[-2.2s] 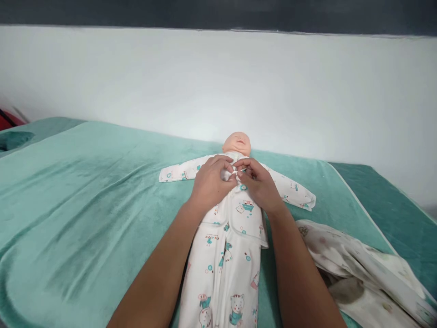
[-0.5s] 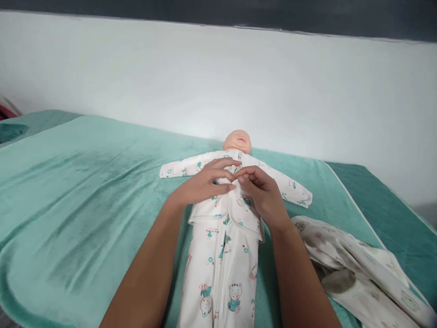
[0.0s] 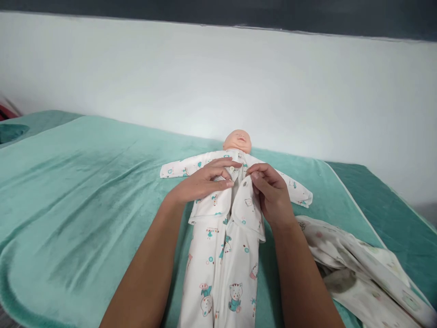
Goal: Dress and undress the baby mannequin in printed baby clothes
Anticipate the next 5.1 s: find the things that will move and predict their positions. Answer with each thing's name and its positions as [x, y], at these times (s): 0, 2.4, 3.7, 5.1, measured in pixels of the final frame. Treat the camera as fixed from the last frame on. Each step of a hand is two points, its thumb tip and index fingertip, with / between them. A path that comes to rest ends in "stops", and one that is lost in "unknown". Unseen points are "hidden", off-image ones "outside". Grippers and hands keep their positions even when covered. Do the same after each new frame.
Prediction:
white baby shirt with teal print: [232, 199] [267, 190] [267, 195] [196, 188]
left hand: [234, 183]/[228, 189] [205, 129]/[199, 97] [204, 167]/[209, 154] [188, 159]/[192, 163]

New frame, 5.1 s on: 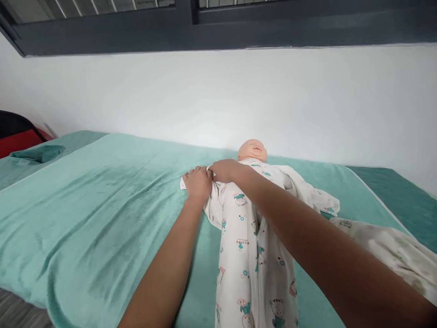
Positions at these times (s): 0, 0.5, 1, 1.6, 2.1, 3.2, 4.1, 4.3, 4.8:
baby mannequin: [252, 187] [267, 192] [261, 193] [260, 192] [259, 189] [238, 179] [239, 185] [243, 187] [243, 188]
white baby shirt with teal print: [215, 199] [222, 204] [220, 205] [221, 207] [308, 211] [308, 214] [316, 217] [307, 221] [307, 221]
white baby pants with teal print: [255, 251] [255, 251] [255, 251] [255, 251] [255, 251] [255, 251] [255, 251] [258, 260] [252, 265]
left hand: [207, 171]/[209, 174] [203, 174]/[207, 171] [207, 178]/[211, 167] [205, 181]/[205, 167] [292, 187]/[285, 190] [265, 172]/[273, 165] [277, 181]/[277, 177] [256, 170]/[251, 167] [241, 176]/[235, 172]
right hand: [216, 178]/[215, 179] [231, 169]/[225, 168] [220, 175]/[215, 175] [293, 189]/[282, 174] [301, 183]/[295, 180] [311, 186]/[304, 176] [318, 180]/[321, 175] [306, 178]/[300, 173] [262, 184]/[258, 171]

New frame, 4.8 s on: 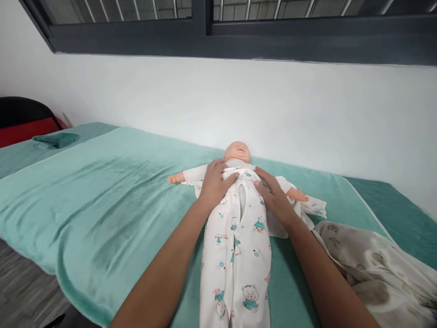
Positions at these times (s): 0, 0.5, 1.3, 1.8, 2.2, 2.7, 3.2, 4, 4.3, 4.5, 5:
white baby pants with teal print: [236, 248] [237, 264] [236, 265] [236, 257] [235, 248] [234, 243] [235, 257] [237, 276] [242, 315] [246, 324] hidden
left hand: [237, 173]/[232, 170] [240, 179]/[231, 189] [218, 215]/[213, 203] [216, 201]/[212, 205] [224, 210]/[215, 201] [217, 207]/[208, 214] [222, 234]/[208, 239] [226, 297]/[220, 265] [210, 325]/[210, 298] outside unknown
right hand: [255, 181]/[253, 171] [243, 188]/[256, 195] [263, 212]/[265, 212] [262, 211]/[273, 220] [253, 220]/[257, 216] [258, 216]/[264, 223] [248, 258]/[252, 252] [251, 306]/[259, 296] outside unknown

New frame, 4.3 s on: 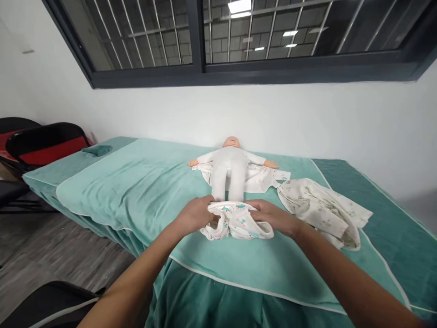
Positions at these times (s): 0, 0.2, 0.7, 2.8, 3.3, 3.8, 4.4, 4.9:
baby mannequin: [229, 162] [229, 162] [229, 162] [231, 159] [186, 149] [182, 150] [176, 152] [176, 152]
white baby shirt with teal print: [256, 178] [256, 178] [256, 178] [256, 178] [256, 178] [256, 178] [242, 176] [233, 179]
white baby pants with teal print: [234, 221] [234, 215] [221, 190] [208, 194] [208, 194] [208, 194] [202, 202] [198, 199]
left hand: [217, 215]/[216, 209] [211, 218]/[210, 212] [216, 165]/[215, 151] [218, 151]/[222, 156] [176, 143]/[180, 149] unknown
right hand: [243, 213]/[242, 216] [251, 220]/[250, 214] [218, 155]/[235, 146] [227, 139]/[233, 144] [191, 133]/[196, 134] [201, 138]/[204, 142] [227, 159]/[226, 160] [231, 173]/[232, 176]

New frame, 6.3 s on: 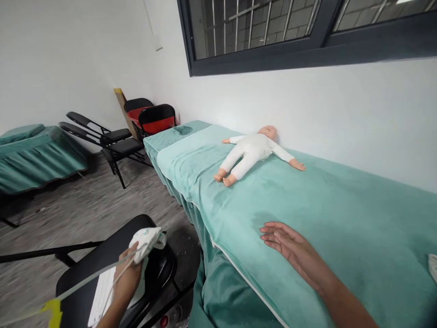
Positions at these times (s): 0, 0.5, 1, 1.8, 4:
white baby shirt with teal print: [145, 244] [172, 243] hidden hidden hidden
white baby pants with teal print: [119, 278] [162, 243] hidden hidden hidden
cream baby shirt with olive print: outside outside outside outside [355, 219]
right hand: [274, 228]/[265, 225] [290, 290]/[278, 286] outside outside unknown

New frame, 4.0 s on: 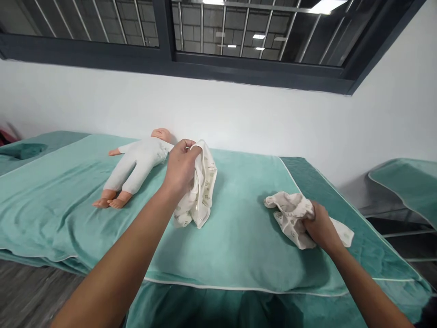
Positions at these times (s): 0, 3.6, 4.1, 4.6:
cream baby shirt with olive print: [198, 187] hidden [206, 196] [222, 191]

